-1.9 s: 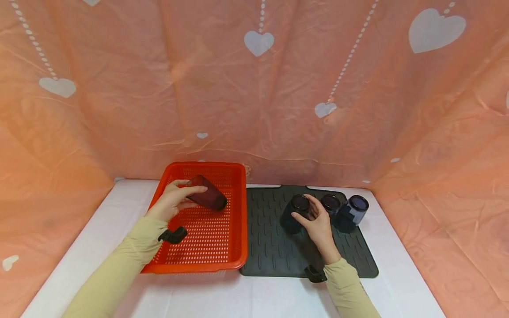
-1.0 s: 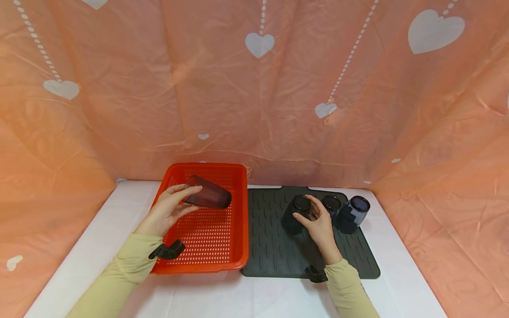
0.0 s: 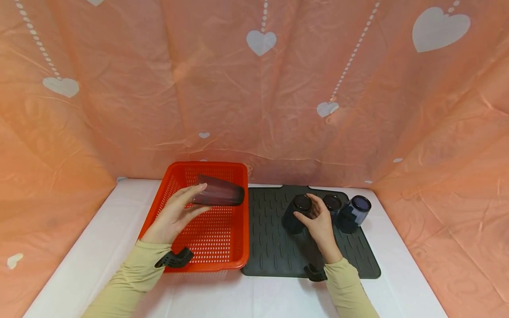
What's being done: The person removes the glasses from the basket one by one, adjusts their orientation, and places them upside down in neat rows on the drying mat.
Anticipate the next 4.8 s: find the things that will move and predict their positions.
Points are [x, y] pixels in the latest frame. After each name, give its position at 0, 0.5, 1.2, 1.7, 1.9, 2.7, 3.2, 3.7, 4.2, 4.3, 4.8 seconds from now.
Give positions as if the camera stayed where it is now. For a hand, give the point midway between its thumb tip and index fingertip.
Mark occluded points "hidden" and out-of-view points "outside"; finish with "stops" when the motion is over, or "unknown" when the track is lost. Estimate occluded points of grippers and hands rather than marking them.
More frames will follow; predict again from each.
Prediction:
dark translucent drinking glass: [220, 192] [223, 192] [237, 192] [240, 193] [242, 192] [249, 195] [252, 195] [256, 197] [261, 198] stops
left hand: [198, 188] [204, 190] [217, 192] [223, 197] [221, 190] [226, 192] [233, 198] [237, 207] [240, 204] [241, 203] [241, 197]
right hand: [298, 204] [298, 203] [298, 203] [298, 202] [300, 199] [306, 191] [301, 191] [295, 190] [288, 191] [288, 192] [277, 199]

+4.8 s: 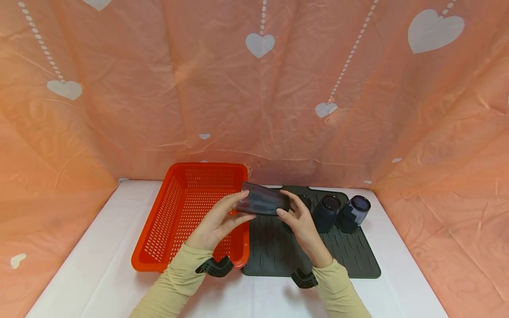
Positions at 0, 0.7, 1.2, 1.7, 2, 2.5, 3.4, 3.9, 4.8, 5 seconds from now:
dark translucent drinking glass: [264, 200] [264, 202] [270, 200] [275, 198] [278, 198] [276, 204] [271, 209] [269, 214] stops
left hand: [241, 197] [242, 196] [243, 199] [230, 193] [221, 192] [211, 190] [193, 185] [187, 182] stops
right hand: [277, 199] [275, 202] [284, 196] [290, 191] [290, 191] [284, 196] [272, 202] [269, 205] [266, 208] [266, 208]

